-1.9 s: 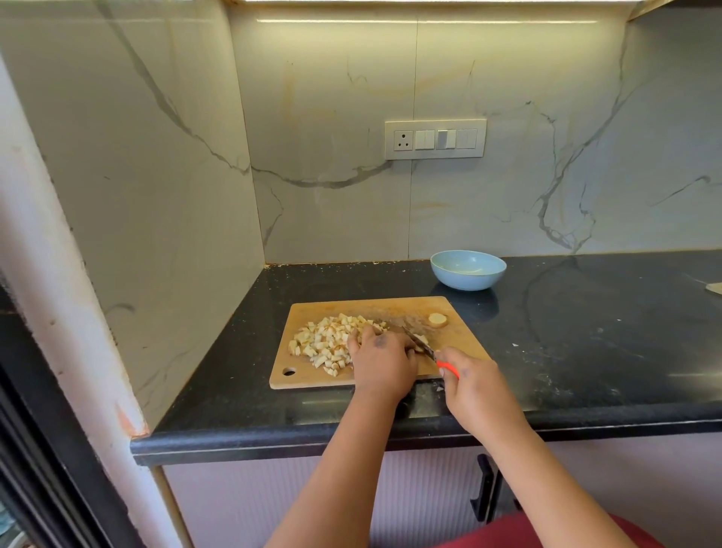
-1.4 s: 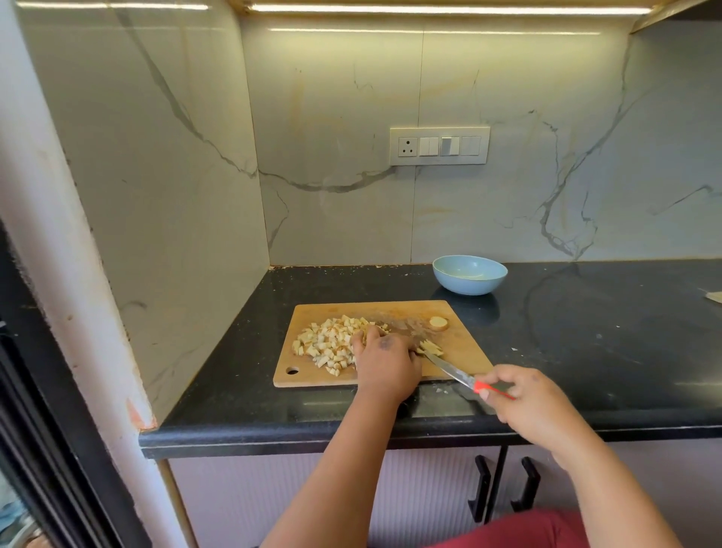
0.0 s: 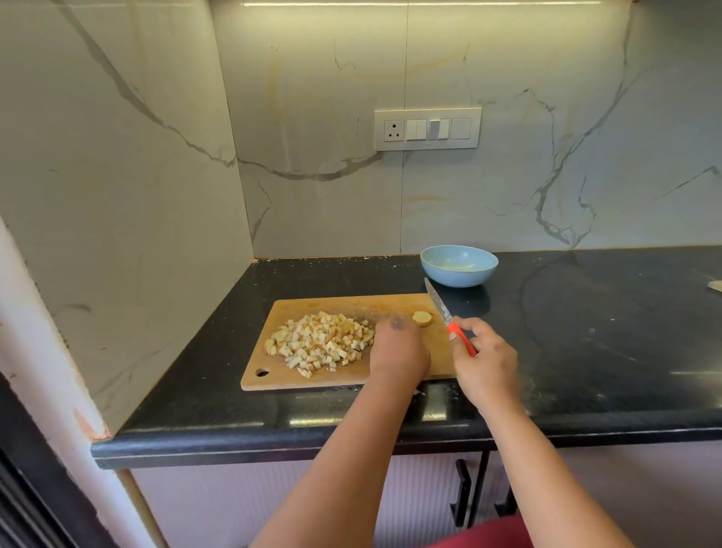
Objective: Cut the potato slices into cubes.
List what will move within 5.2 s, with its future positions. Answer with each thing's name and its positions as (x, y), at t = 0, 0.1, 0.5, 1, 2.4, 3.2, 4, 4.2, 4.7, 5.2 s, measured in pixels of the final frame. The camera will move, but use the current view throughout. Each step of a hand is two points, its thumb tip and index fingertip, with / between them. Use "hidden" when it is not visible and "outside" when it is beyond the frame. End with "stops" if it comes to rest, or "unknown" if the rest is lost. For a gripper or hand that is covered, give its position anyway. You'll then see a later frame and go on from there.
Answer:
knife with red handle: (448, 320) (449, 321) (438, 353) (436, 357) (423, 362) (418, 358) (413, 358) (410, 359) (432, 377) (455, 345)
left hand: (415, 334)/(407, 332) (412, 339)/(411, 335) (412, 344)/(414, 340) (409, 345)/(410, 338) (406, 347)/(395, 321) (405, 346)/(390, 321) (402, 345)/(387, 323) (395, 344)/(389, 322) (399, 344)/(392, 324) (391, 337)/(389, 323)
right hand: (456, 331)/(450, 321) (456, 332)/(451, 322) (448, 364)/(438, 360) (446, 372)/(436, 364) (436, 378)/(427, 371) (430, 375)/(420, 362) (425, 373)/(416, 363) (423, 374)/(415, 365) (445, 386)/(436, 386) (466, 342)/(459, 347)

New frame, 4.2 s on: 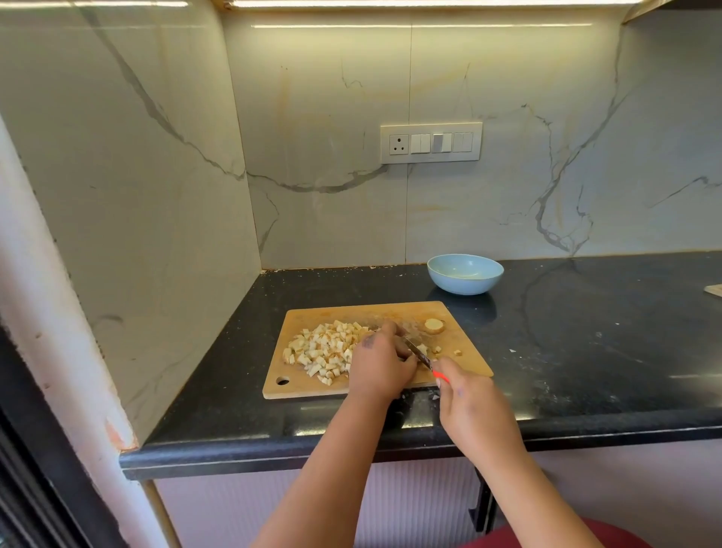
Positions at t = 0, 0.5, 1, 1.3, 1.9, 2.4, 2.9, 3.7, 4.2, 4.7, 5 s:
knife with red handle: (429, 365) (451, 382) (473, 350) (467, 314) (491, 314) (479, 315) (473, 316) (471, 313) (477, 313) (477, 328) (469, 356)
round potato slice: (433, 325) (433, 325) (433, 325) (433, 325) (433, 325) (433, 325) (433, 325) (438, 324) (417, 319) (420, 356) (420, 355)
potato slice cut in strips: (420, 351) (429, 354) (429, 353) (429, 353) (429, 353) (461, 360) hidden hidden hidden hidden hidden
left hand: (412, 351)/(404, 329) (416, 350)/(408, 331) (407, 344)/(405, 330) (403, 337)/(404, 334) (414, 343)/(417, 328) (464, 354)/(462, 347) (383, 311)/(382, 312) (439, 314)/(426, 290) (428, 318)/(428, 306) (428, 354)/(424, 335) (426, 353)/(417, 341)
right hand: (443, 379)/(433, 371) (464, 390)/(455, 391) (484, 347)/(477, 352) (472, 323)/(467, 318) (504, 323)/(494, 313) (491, 322)/(480, 315) (483, 321)/(474, 316) (482, 320)/(474, 314) (486, 318)/(479, 311) (486, 337)/(478, 330) (477, 378)/(473, 360)

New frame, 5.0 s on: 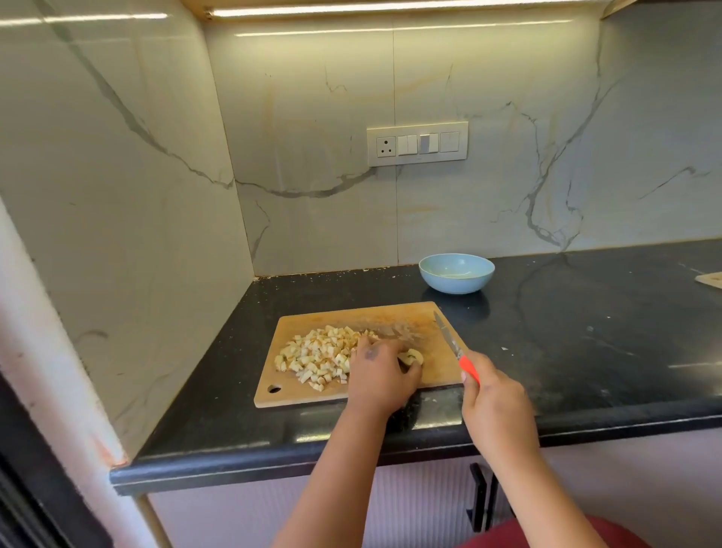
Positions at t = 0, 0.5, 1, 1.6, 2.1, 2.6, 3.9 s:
knife with red handle: (459, 356) (434, 370) (433, 370) (434, 368) (429, 369) (441, 362) (435, 360)
right hand: (467, 378)/(464, 361) (448, 381)/(435, 364) (445, 381)/(430, 367) (448, 381)/(434, 367) (444, 381)/(426, 365) (450, 374)/(438, 362) (447, 372)/(433, 361)

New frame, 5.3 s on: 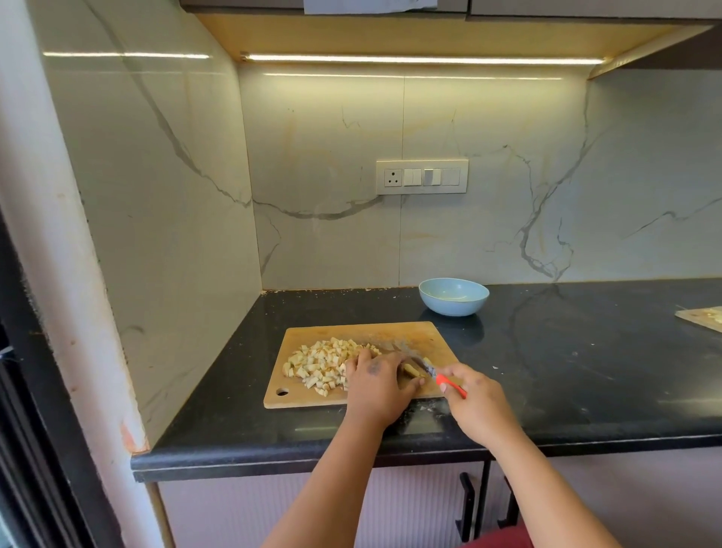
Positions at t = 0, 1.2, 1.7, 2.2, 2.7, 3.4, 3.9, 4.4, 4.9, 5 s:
knife with red handle: (434, 373) (430, 380) (433, 387) (451, 371) (462, 345) stops
round potato slice: (412, 372) (415, 371) (417, 371) (426, 373) (446, 386) (429, 364) stops
left hand: (422, 373)/(407, 356) (414, 366)/(405, 360) (417, 368)/(405, 373) (411, 366)/(403, 361) (470, 404)/(451, 372) (455, 371)/(414, 340) (424, 363)/(422, 346) (405, 369)/(407, 355) (415, 364)/(416, 358) (418, 376)/(415, 363)
right hand: (442, 380)/(434, 370) (442, 392)/(428, 377) (444, 394)/(432, 385) (462, 378)/(452, 373) (472, 352)/(462, 343) stops

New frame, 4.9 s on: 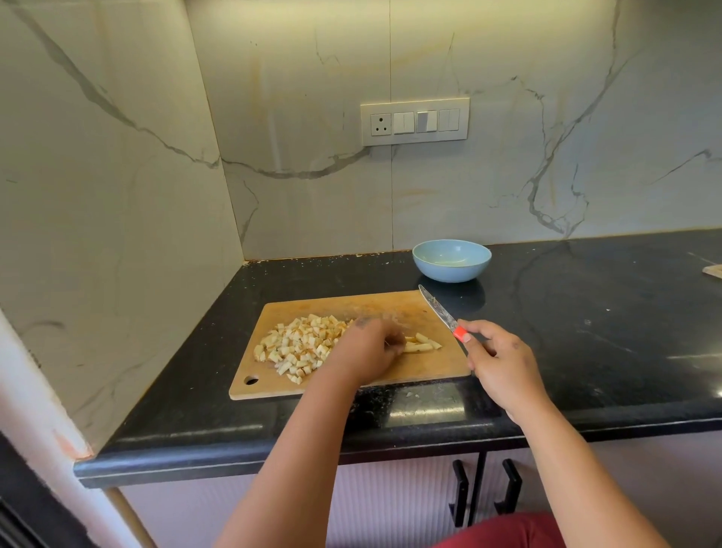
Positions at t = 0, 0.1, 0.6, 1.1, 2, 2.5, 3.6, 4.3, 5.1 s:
knife with red handle: (453, 325) (454, 327) (453, 327) (453, 328) (455, 326) (456, 331) (437, 354) (431, 361) (419, 365)
round potato slice: (417, 343) (415, 344) (416, 345) (416, 345) (419, 340) (410, 350) (403, 348) stops
left hand: (402, 344)/(404, 336) (405, 357)/(403, 342) (384, 352)/(394, 334) (384, 355)/(398, 346) (431, 351)/(421, 307) (421, 351)/(417, 330) (407, 348)/(404, 331) (405, 349)/(399, 331) (405, 345)/(401, 340)
right hand: (464, 333)/(454, 323) (463, 333)/(453, 323) (462, 333)/(452, 323) (462, 335)/(453, 325) (463, 332)/(455, 322) (464, 338)/(455, 327) (448, 369)/(440, 348) (444, 367)/(433, 360) (433, 380)/(420, 363)

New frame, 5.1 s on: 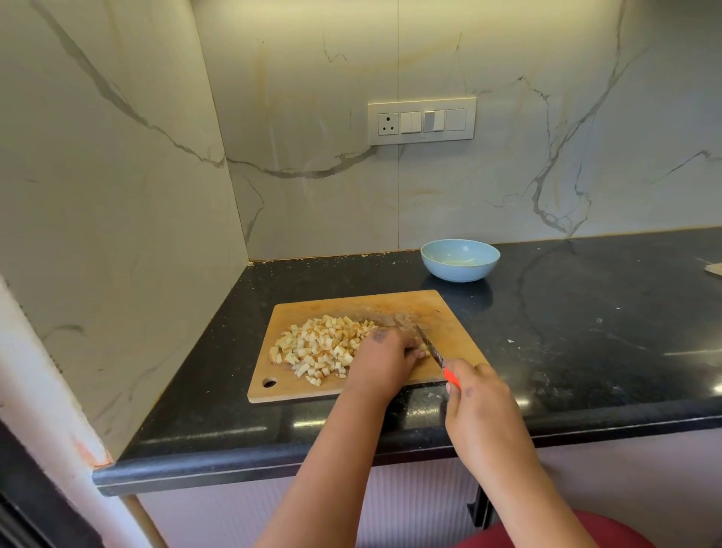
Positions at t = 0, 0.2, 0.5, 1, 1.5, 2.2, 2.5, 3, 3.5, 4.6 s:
knife with red handle: (441, 365) (434, 362) (443, 372) (441, 365) (418, 348) (432, 370) (420, 360) (444, 361) (422, 374) (424, 336)
left hand: (423, 344)/(418, 339) (421, 346)/(417, 339) (422, 347)/(414, 338) (414, 346)/(412, 338) (414, 348)/(413, 345) (409, 352)/(405, 349) (411, 351)/(409, 351) (408, 349)/(406, 340) (401, 351)/(401, 346) (421, 330)/(403, 310)
right hand: (455, 380)/(441, 362) (458, 378)/(436, 360) (472, 397)/(448, 381) (453, 377)/(442, 369) (445, 375)/(423, 358) (445, 384)/(431, 373) (442, 379)/(420, 358) (459, 381)/(442, 364) (436, 389)/(419, 376) (435, 347)/(425, 335)

